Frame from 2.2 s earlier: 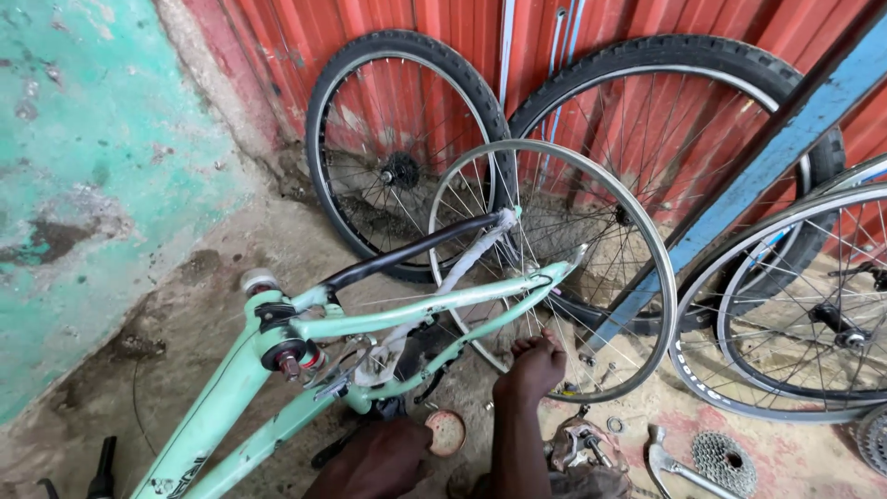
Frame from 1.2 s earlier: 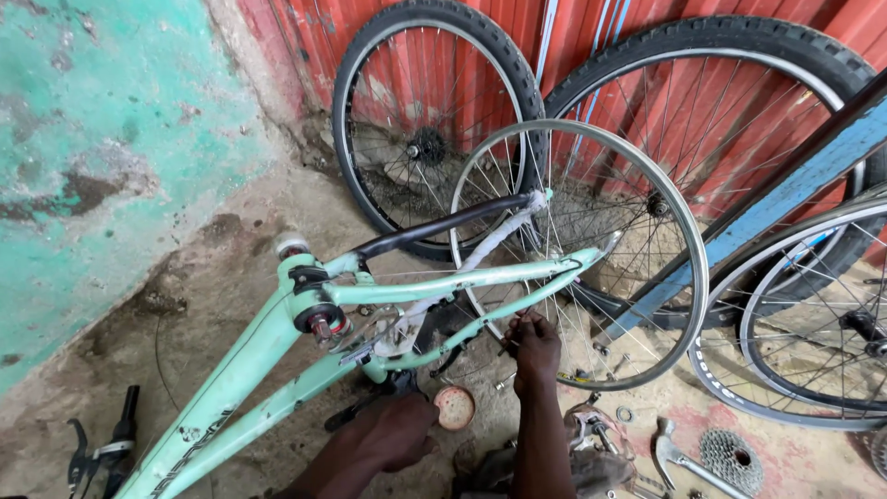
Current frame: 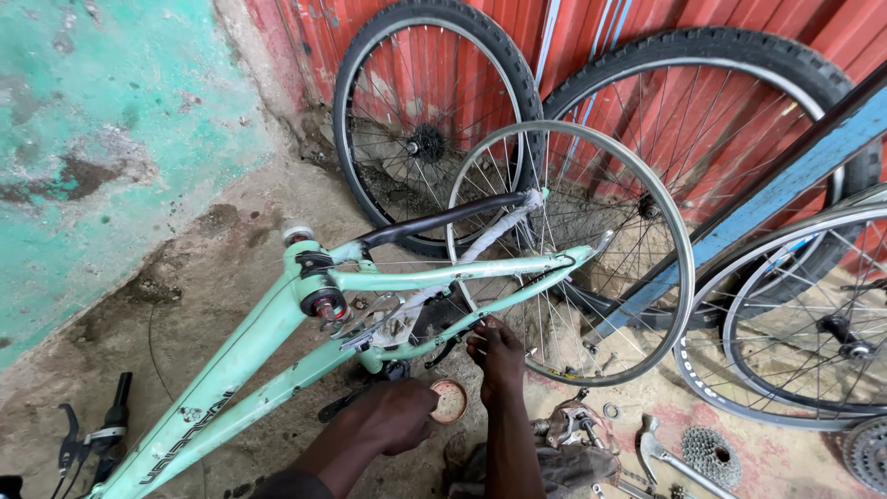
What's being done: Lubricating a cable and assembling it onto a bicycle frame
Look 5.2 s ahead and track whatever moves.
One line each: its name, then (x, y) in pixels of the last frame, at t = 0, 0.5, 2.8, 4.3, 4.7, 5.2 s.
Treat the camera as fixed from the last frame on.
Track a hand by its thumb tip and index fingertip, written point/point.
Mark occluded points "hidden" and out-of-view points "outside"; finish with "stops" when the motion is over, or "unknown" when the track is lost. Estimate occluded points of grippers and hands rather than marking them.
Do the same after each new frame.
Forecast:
left hand: (421, 431)/(412, 423) (374, 488)/(371, 481) (346, 433)/(324, 441) (347, 358)/(339, 362) (356, 352)/(361, 347) (364, 349)/(367, 340)
right hand: (492, 326)/(485, 319) (476, 430)/(485, 425) (416, 470)/(424, 466) (379, 320)/(372, 321) (381, 323)/(378, 320) (378, 328)/(377, 323)

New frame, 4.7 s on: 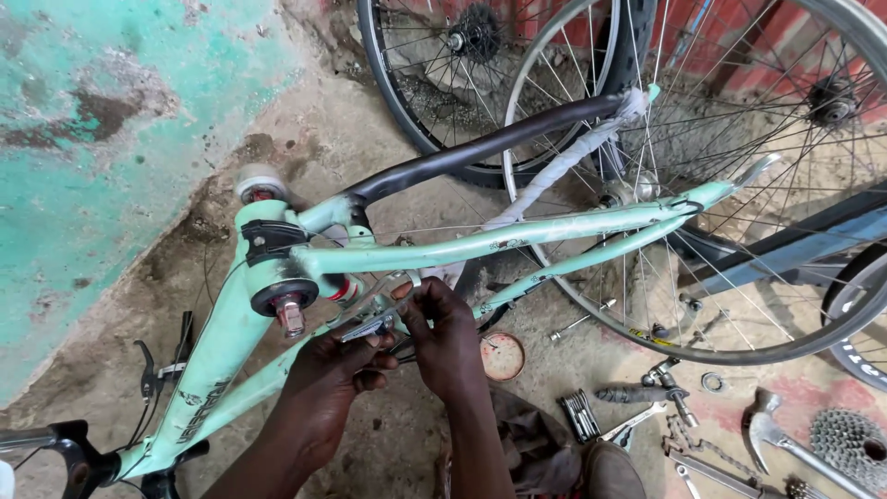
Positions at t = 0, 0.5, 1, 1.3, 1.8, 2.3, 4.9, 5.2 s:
red-handled pliers: hidden hidden hidden hidden hidden hidden (561, 465) (464, 446)
right hand: (404, 308)/(399, 304) (401, 313)/(399, 308) (399, 321)/(395, 314) (396, 327)/(398, 323) (400, 341)/(396, 327) (405, 338)/(397, 335) (560, 450)/(562, 443) (465, 493)/(448, 443)

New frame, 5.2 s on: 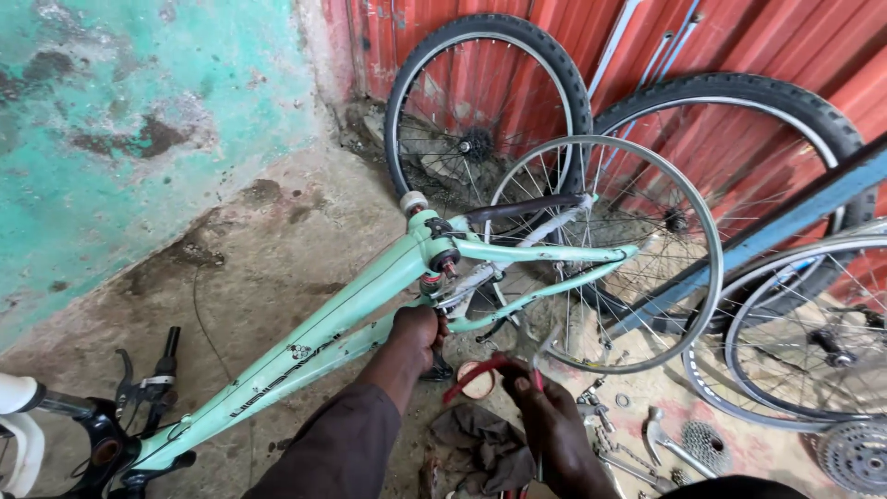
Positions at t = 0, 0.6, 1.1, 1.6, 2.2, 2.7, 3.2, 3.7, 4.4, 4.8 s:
red-handled pliers: (516, 363) (462, 369) (465, 361) (464, 361) (467, 362) (468, 361) (472, 361) (472, 361) stops
left hand: (429, 316)/(445, 319) (426, 312)/(440, 316) (428, 310)/(440, 317) (426, 310)/(438, 317) (424, 310)/(435, 319) (424, 311)/(435, 319) (425, 310)/(436, 318) (422, 309)/(435, 308) (415, 295)/(429, 303) (417, 294)/(432, 301)
right hand: (522, 383)/(500, 369) (465, 381)/(451, 384) (469, 366)/(456, 370) (476, 355)/(461, 368) (471, 378)/(463, 383) (472, 374)/(467, 385) (475, 359)/(466, 378) (473, 361)/(466, 387) (473, 361)/(460, 381) (478, 358)/(459, 380)

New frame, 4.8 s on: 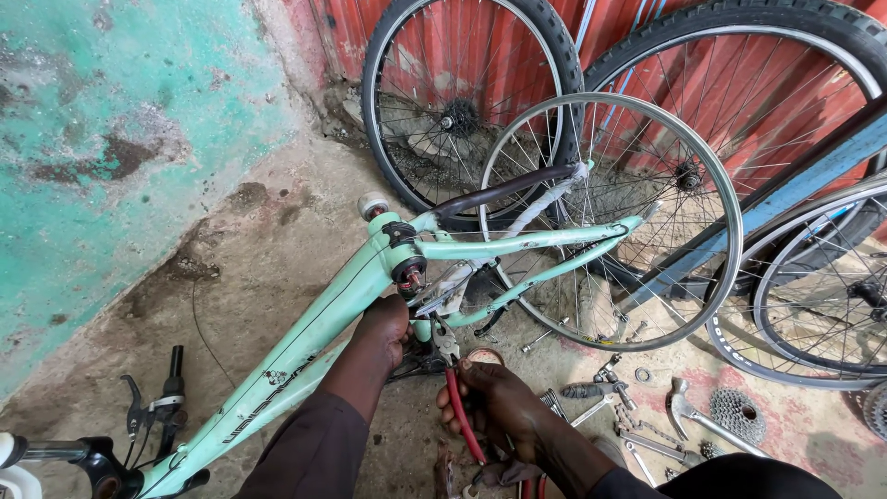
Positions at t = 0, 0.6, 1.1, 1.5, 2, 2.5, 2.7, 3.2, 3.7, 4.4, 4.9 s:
red-handled pliers: (452, 369) (454, 367) (456, 371) (453, 365) (458, 365) (459, 365) (455, 365) (459, 374) (459, 372) (469, 364) (468, 354)
left hand: (400, 297)/(417, 303) (403, 298)/(419, 304) (405, 300)/(420, 306) (406, 298)/(419, 304) (407, 302)/(422, 304) (408, 312)/(419, 312) (424, 331)/(445, 347) (457, 340)/(479, 369) (458, 339)/(481, 371) (459, 335)/(475, 353) (459, 339)/(482, 360)
right hand: (466, 367)/(447, 394) (465, 364)/(451, 383) (462, 363)/(455, 381) (468, 363)/(442, 397) (469, 363)/(450, 401) (468, 357)/(464, 375) (463, 367)/(452, 382) (477, 350)/(445, 388) (478, 347)/(451, 391) (481, 417)/(477, 421) (477, 431)/(475, 389)

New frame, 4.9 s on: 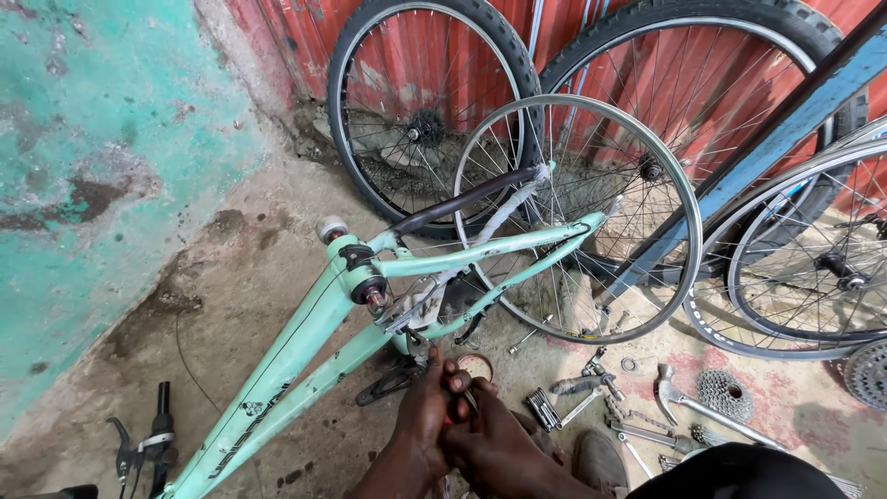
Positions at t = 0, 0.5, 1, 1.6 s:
red-handled pliers: (438, 363) (428, 378) (415, 381) (401, 398)
left hand: (428, 349)/(452, 367) (426, 354)/(443, 375) (434, 383)/(441, 408) (411, 412)/(416, 424)
right hand: (450, 439)/(448, 398) (469, 276)/(475, 234) (452, 263)/(481, 240) (450, 268)/(476, 249)

